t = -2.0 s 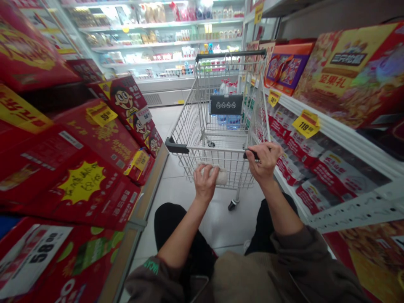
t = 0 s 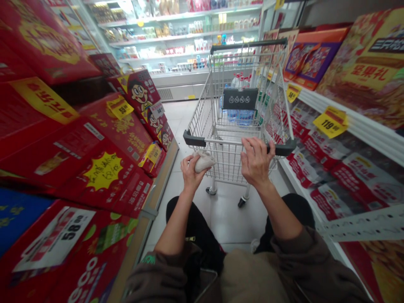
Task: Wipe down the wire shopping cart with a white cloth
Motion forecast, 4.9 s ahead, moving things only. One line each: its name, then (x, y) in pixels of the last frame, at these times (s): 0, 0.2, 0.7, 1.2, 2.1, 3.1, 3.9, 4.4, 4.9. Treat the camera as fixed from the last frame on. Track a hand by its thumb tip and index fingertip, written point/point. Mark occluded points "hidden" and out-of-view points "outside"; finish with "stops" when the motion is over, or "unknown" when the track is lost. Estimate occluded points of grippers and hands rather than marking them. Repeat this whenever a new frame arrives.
wire shopping cart: (237, 120) (238, 118) (246, 116) (255, 113) (255, 114) (251, 115) (252, 114) (246, 115) (243, 116)
white cloth: (203, 162) (199, 161) (237, 147) (251, 136) (283, 142) (258, 172) (270, 166) (272, 169) (265, 172)
left hand: (208, 166)/(199, 157) (204, 161)/(194, 156) (235, 152)/(231, 138) (253, 144)/(250, 131) (278, 149)/(279, 132) (255, 171)/(265, 169) (274, 169)/(283, 162) (268, 171)/(279, 163) (261, 176)/(273, 172)
right hand: (242, 153)/(241, 139) (243, 153)/(241, 139) (258, 155)/(259, 130) (299, 154)/(297, 126) (318, 152)/(311, 126) (320, 150)/(298, 130) (320, 150)/(296, 133) (318, 151)/(293, 136) (314, 149)/(296, 135)

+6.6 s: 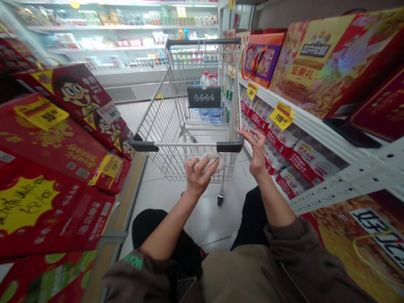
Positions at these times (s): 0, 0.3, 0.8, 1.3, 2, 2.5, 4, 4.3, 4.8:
wire shopping cart: (197, 118) (195, 118) (190, 120) (187, 120) (182, 118) (181, 119) (194, 117) stops
white cloth: (212, 163) (211, 177) (199, 172) (173, 167) (161, 167) (165, 176) (180, 170) (184, 176) (196, 171)
left hand: (211, 168)/(219, 164) (207, 176)/(215, 173) (194, 172)/(201, 169) (171, 170)/(179, 167) (157, 170)/(163, 167) (163, 176)/(168, 174) (178, 176)/(183, 171) (183, 177)/(189, 172) (195, 174)/(200, 171)
right hand: (259, 146)/(249, 132) (258, 147)/(248, 133) (205, 164)/(199, 143) (197, 155)/(192, 140) (199, 148)/(196, 144) (198, 150)/(194, 142) (199, 177)/(195, 163) (201, 177)/(198, 164) (228, 170)/(230, 155)

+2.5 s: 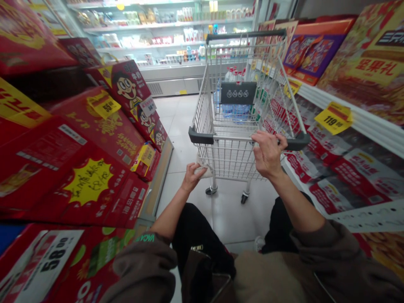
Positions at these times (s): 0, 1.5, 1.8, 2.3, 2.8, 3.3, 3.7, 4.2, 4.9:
wire shopping cart: (240, 114) (246, 113) (247, 112) (249, 113) (254, 111) (260, 111) (256, 110) (255, 111) (258, 115)
white cloth: (202, 169) (218, 166) (223, 172) (233, 168) (251, 167) (269, 167) (278, 170) (246, 173) (243, 162)
left hand: (201, 169)/(205, 168) (216, 171)/(221, 167) (220, 173)/(227, 169) (231, 171)/(237, 168) (248, 171)/(255, 167) (269, 173)/(275, 169) (280, 177)/(285, 172) (247, 175)/(252, 174) (250, 165)/(249, 166)
right hand: (255, 147)/(249, 139) (242, 175)/(241, 161) (244, 175)/(242, 161) (277, 171)/(281, 156) (284, 172)/(278, 158) (317, 177)/(305, 163) (319, 176)/(303, 165) (307, 174)/(294, 165) (266, 149)/(262, 133)

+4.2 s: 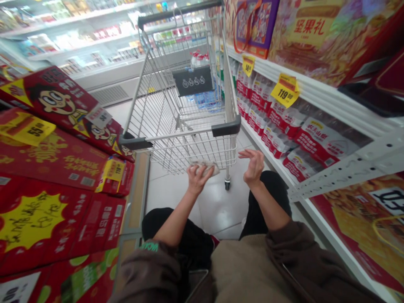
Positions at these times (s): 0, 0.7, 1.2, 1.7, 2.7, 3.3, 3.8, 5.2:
wire shopping cart: (188, 105) (185, 109) (185, 105) (191, 113) (197, 107) (193, 110) (187, 118) (170, 112)
white cloth: (207, 169) (202, 159) (154, 162) (173, 154) (150, 109) (181, 126) (163, 106) (228, 159)
left hand: (208, 171)/(214, 168) (208, 161)/(210, 161) (156, 165)/(163, 159) (175, 159)/(181, 155) (156, 113)/(157, 107) (189, 134)/(181, 134) (170, 111)/(168, 112) (227, 162)/(238, 165)
right hand: (253, 161)/(242, 153) (198, 148)/(193, 130) (187, 131)/(198, 133) (224, 120)/(232, 131) (210, 125)/(212, 136) (226, 123)/(228, 133) (211, 145)/(205, 149) (243, 127)/(231, 139)

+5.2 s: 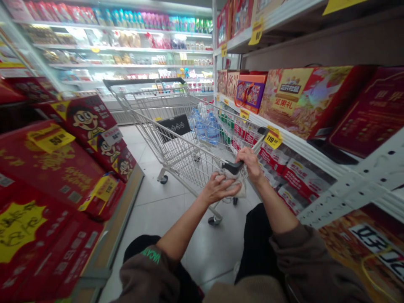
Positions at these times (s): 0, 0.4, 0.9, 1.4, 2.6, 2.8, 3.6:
wire shopping cart: (189, 141) (186, 141) (181, 143) (177, 147) (170, 150) (167, 146) (167, 146)
white cloth: (230, 184) (211, 168) (238, 162) (222, 156) (226, 189) (226, 190) (193, 185)
left hand: (229, 187)/(238, 189) (208, 176)/(216, 169) (238, 168)/(237, 155) (221, 162)/(226, 153) (224, 193)/(227, 183) (224, 197)/(225, 186) (184, 184)/(194, 176)
right hand: (245, 157)/(235, 166) (244, 156)/(237, 167) (255, 153)/(250, 165) (258, 158)/(251, 159) (246, 155)/(248, 154) (237, 148)/(239, 153) (189, 191)/(202, 157)

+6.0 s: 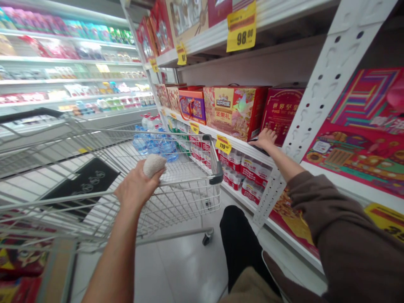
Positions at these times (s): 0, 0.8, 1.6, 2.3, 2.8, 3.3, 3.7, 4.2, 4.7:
wire shopping cart: (114, 185) (104, 197) (110, 198) (107, 197) (115, 196) (114, 194) stops
white cloth: (153, 165) (167, 161) (227, 160) (215, 163) (173, 176) (197, 167) (204, 164) (196, 178) (204, 174)
left hand: (164, 168)/(149, 163) (173, 166)/(160, 163) (112, 201)/(98, 205) (126, 195)/(104, 210) (135, 190)/(113, 205) (137, 189)/(114, 204) (133, 191)/(110, 208) (140, 186)/(118, 199) (139, 187)/(115, 201)
right hand: (247, 140)/(262, 131) (197, 178)/(199, 160) (231, 167)/(228, 151) (220, 168)/(213, 160) (180, 184)/(165, 172) (193, 180)/(193, 161) (206, 174)/(204, 158) (199, 187)/(189, 177) (207, 182)/(199, 173)

